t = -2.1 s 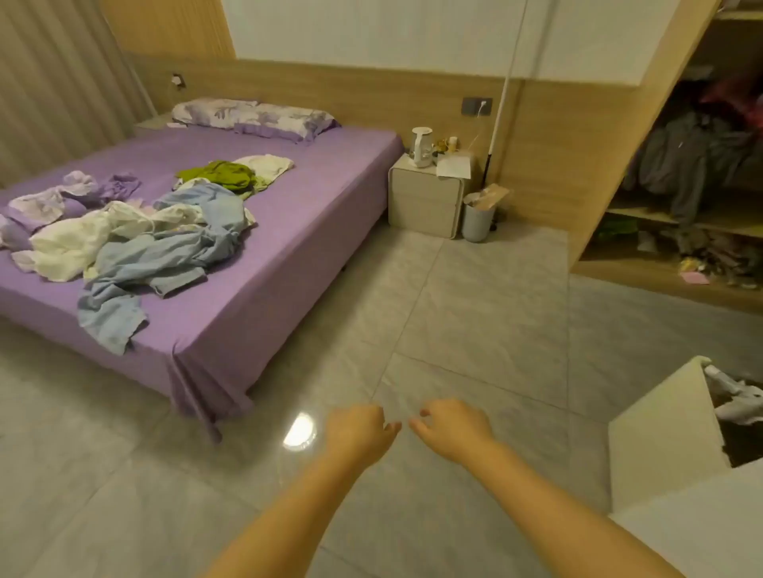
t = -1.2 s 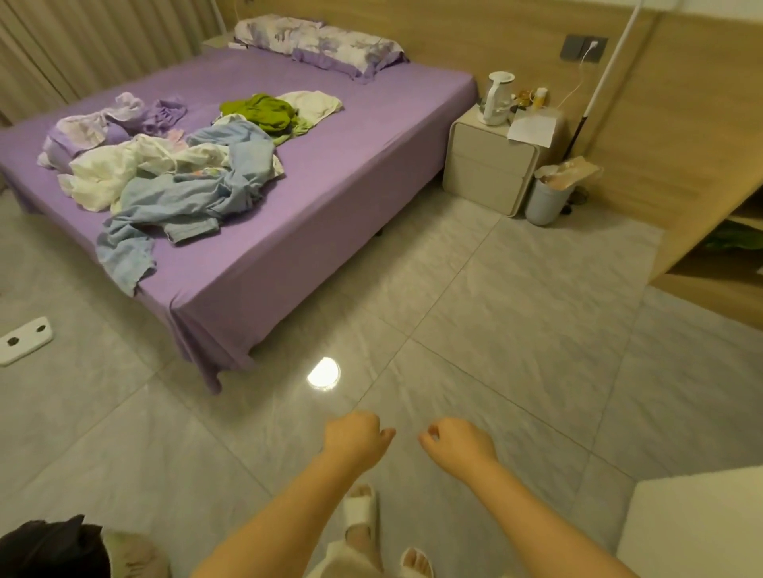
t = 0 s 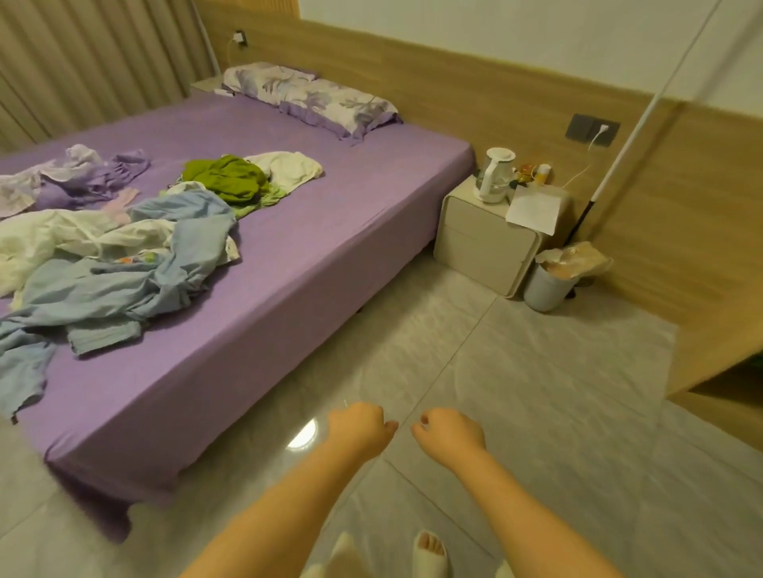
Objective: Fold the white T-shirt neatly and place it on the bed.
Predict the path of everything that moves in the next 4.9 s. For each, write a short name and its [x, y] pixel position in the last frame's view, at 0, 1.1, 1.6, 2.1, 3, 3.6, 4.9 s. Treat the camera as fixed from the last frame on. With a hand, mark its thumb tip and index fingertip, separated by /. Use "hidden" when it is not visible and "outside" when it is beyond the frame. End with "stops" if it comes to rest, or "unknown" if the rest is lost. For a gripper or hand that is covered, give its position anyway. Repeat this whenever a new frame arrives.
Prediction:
left hand: [392, 418]/[367, 429] [408, 261]/[396, 268] [420, 229]/[414, 231] [391, 203]/[384, 213] [348, 153]/[345, 157] [338, 154]/[335, 165] [302, 154]/[299, 162]
right hand: [418, 419]/[424, 423] [431, 254]/[440, 261] [450, 221]/[457, 226] [406, 194]/[410, 200] [363, 148]/[365, 153] [351, 151]/[352, 157] [316, 154]/[319, 158]

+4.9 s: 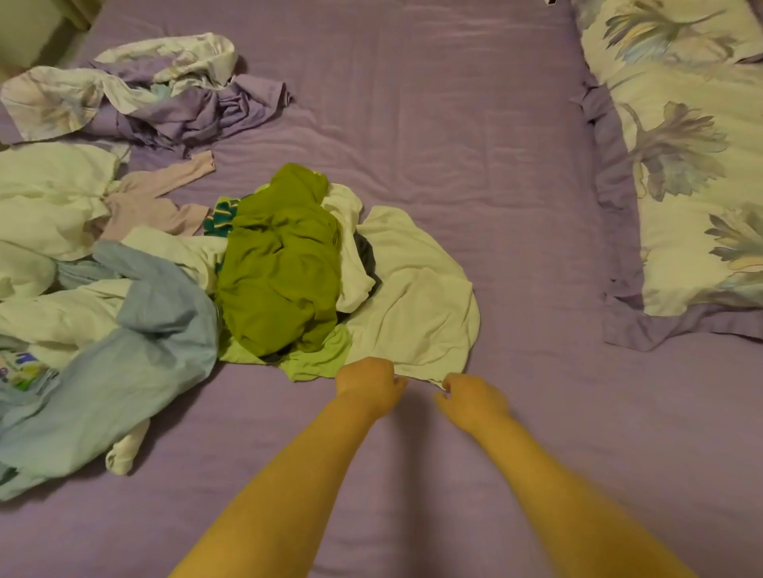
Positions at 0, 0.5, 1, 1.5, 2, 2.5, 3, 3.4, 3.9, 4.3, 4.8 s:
white V-neck T-shirt: [417, 300] [417, 299] [418, 268] [470, 264] [533, 363] [474, 321] [430, 323] [425, 385] [444, 375] [411, 394] [438, 386]
left hand: [402, 371]/[381, 381] [396, 351]/[399, 344] [414, 277]/[411, 280] [466, 36]/[459, 60] unknown
right hand: [438, 387]/[448, 389] [445, 368]/[447, 371] [464, 288]/[462, 289] outside/[663, 35] unknown

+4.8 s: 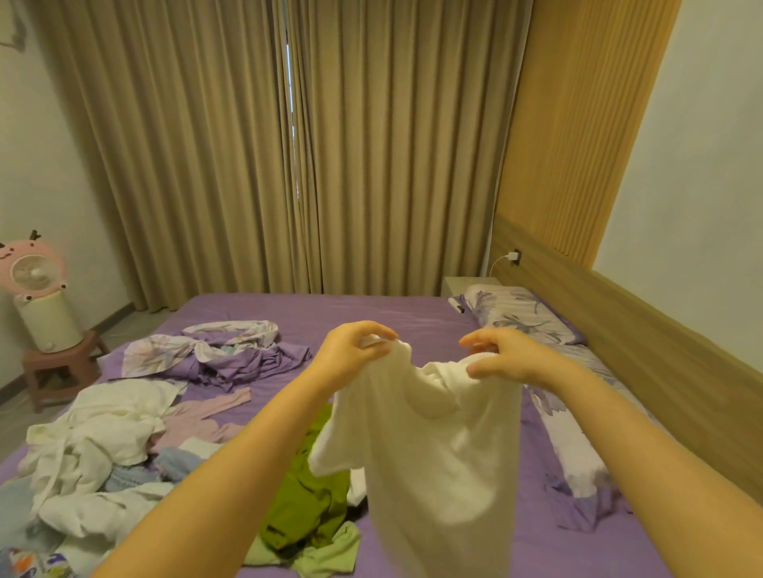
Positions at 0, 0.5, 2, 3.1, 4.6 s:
white V-neck T-shirt: [435, 459] [444, 450] [455, 511] [427, 541] [378, 479]
bundle of clothes with olive green top: [308, 495] [308, 495] [308, 495] [308, 495] [305, 458]
left hand: [390, 344]/[397, 333] [386, 332]/[389, 334] [393, 352]/[386, 377] [379, 467]/[375, 472] [335, 489]/[320, 461]
right hand: [466, 372]/[455, 344] [508, 346]/[511, 351] [548, 370]/[542, 377] [474, 460]/[479, 469] [329, 460]/[345, 434]

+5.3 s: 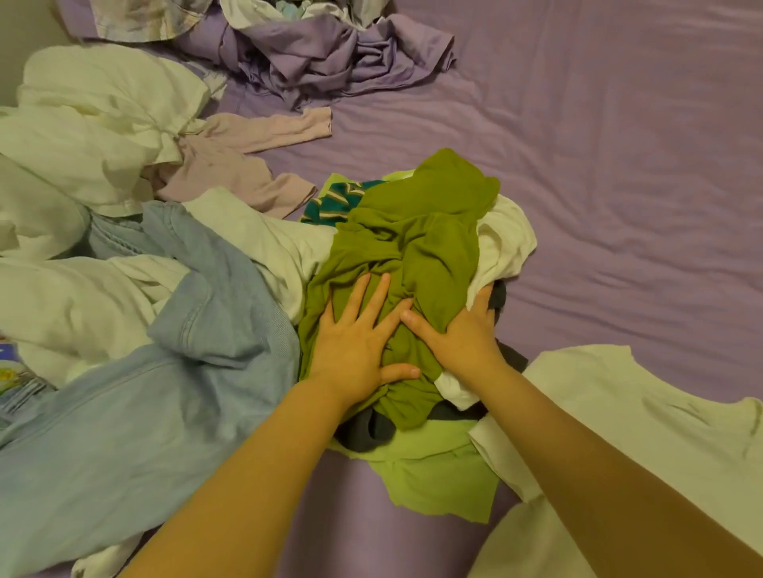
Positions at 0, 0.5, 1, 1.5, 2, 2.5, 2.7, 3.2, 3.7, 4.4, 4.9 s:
white V-neck T-shirt: [638, 459] [638, 459] [638, 459] [638, 459] [638, 459] [638, 459] outside [624, 543] [635, 558] outside outside
bundle of clothes with olive green top: [405, 286] [405, 293] [371, 254] [354, 237] [346, 241] stops
left hand: [421, 365]/[406, 292] [410, 380]/[402, 307] [368, 314]/[361, 255] [355, 296]/[340, 238] [465, 448]/[444, 385] [502, 423]/[488, 379] [477, 395]/[469, 396] [416, 343]/[425, 336] [473, 412]/[480, 379] outside outside
right hand: [403, 311]/[451, 269] [432, 345]/[448, 279] [368, 295]/[389, 234] [364, 277]/[383, 223] [607, 458]/[611, 397] [634, 429]/[621, 388] [575, 375]/[562, 347] [533, 359]/[529, 327] [523, 417]/[523, 372] outside outside

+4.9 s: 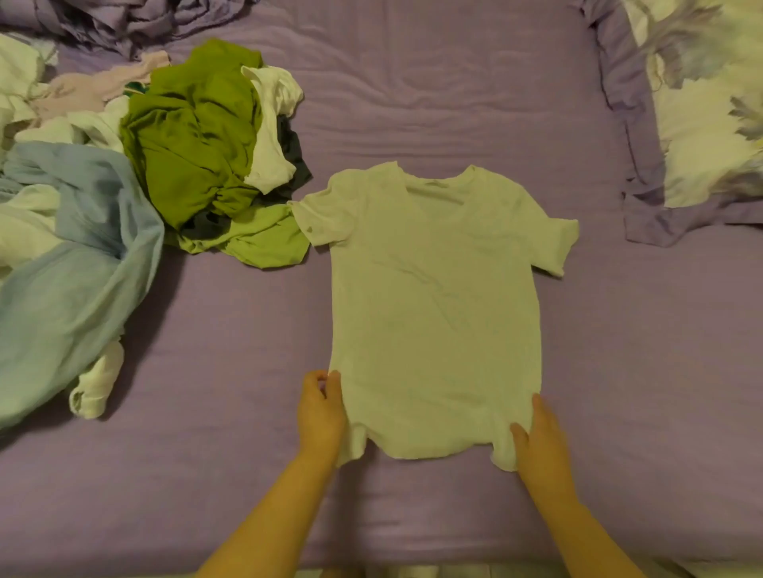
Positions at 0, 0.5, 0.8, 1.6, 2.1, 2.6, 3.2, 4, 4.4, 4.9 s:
white V-neck T-shirt: [436, 310] [435, 321] [429, 332] [421, 324] [421, 324] [421, 324] [421, 297] [418, 296] [416, 290] [424, 294]
left hand: [335, 371]/[334, 379] [323, 435]/[324, 430] [320, 458]/[325, 460] [416, 463]/[433, 420] [473, 386]/[472, 353] [498, 298]/[491, 269] [511, 215]/[512, 185] [527, 241]/[519, 227] [547, 245]/[527, 202] [510, 220]/[487, 196]
right hand: [517, 421]/[538, 394] [535, 438]/[529, 424] [530, 453]/[519, 438] [481, 478]/[491, 436] [508, 390]/[510, 353] [540, 293]/[532, 272] [558, 228]/[563, 229] [563, 240]/[579, 226] [558, 241]/[575, 227] [531, 216]/[551, 188]

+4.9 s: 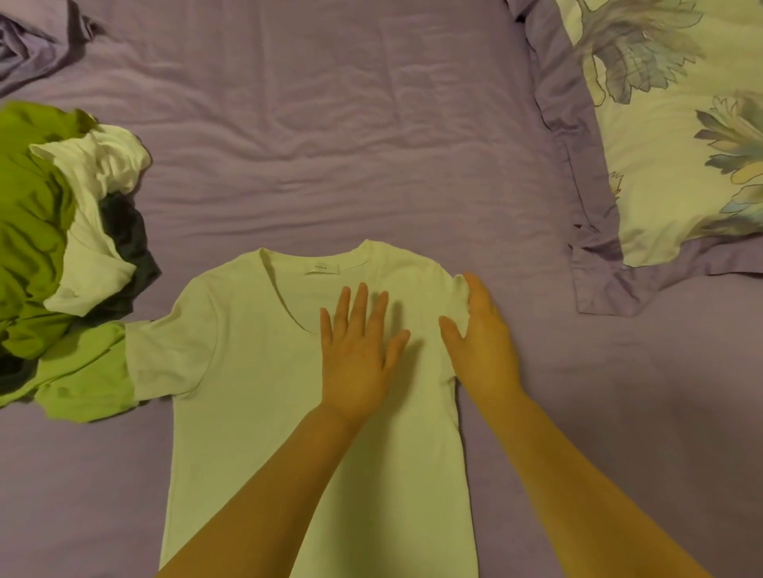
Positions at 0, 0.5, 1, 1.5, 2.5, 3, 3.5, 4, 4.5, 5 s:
white V-neck T-shirt: [316, 423] [330, 425] [330, 425] [325, 401] [330, 422] [330, 422] [321, 428] [332, 440] stops
left hand: [407, 330]/[381, 286] [339, 386]/[329, 340] [196, 360]/[180, 322] [162, 317]/[159, 315] [258, 372]/[243, 324] [355, 423]/[345, 367] [405, 370]/[410, 332] [404, 369]/[396, 323] [357, 500]/[350, 444] outside
right hand: [441, 312]/[465, 268] [386, 366]/[400, 321] [254, 384]/[254, 332] [206, 342]/[206, 296] [298, 399]/[319, 360] [372, 424]/[372, 383] [425, 392]/[420, 373] [432, 371]/[432, 336] [371, 484]/[395, 443] outside

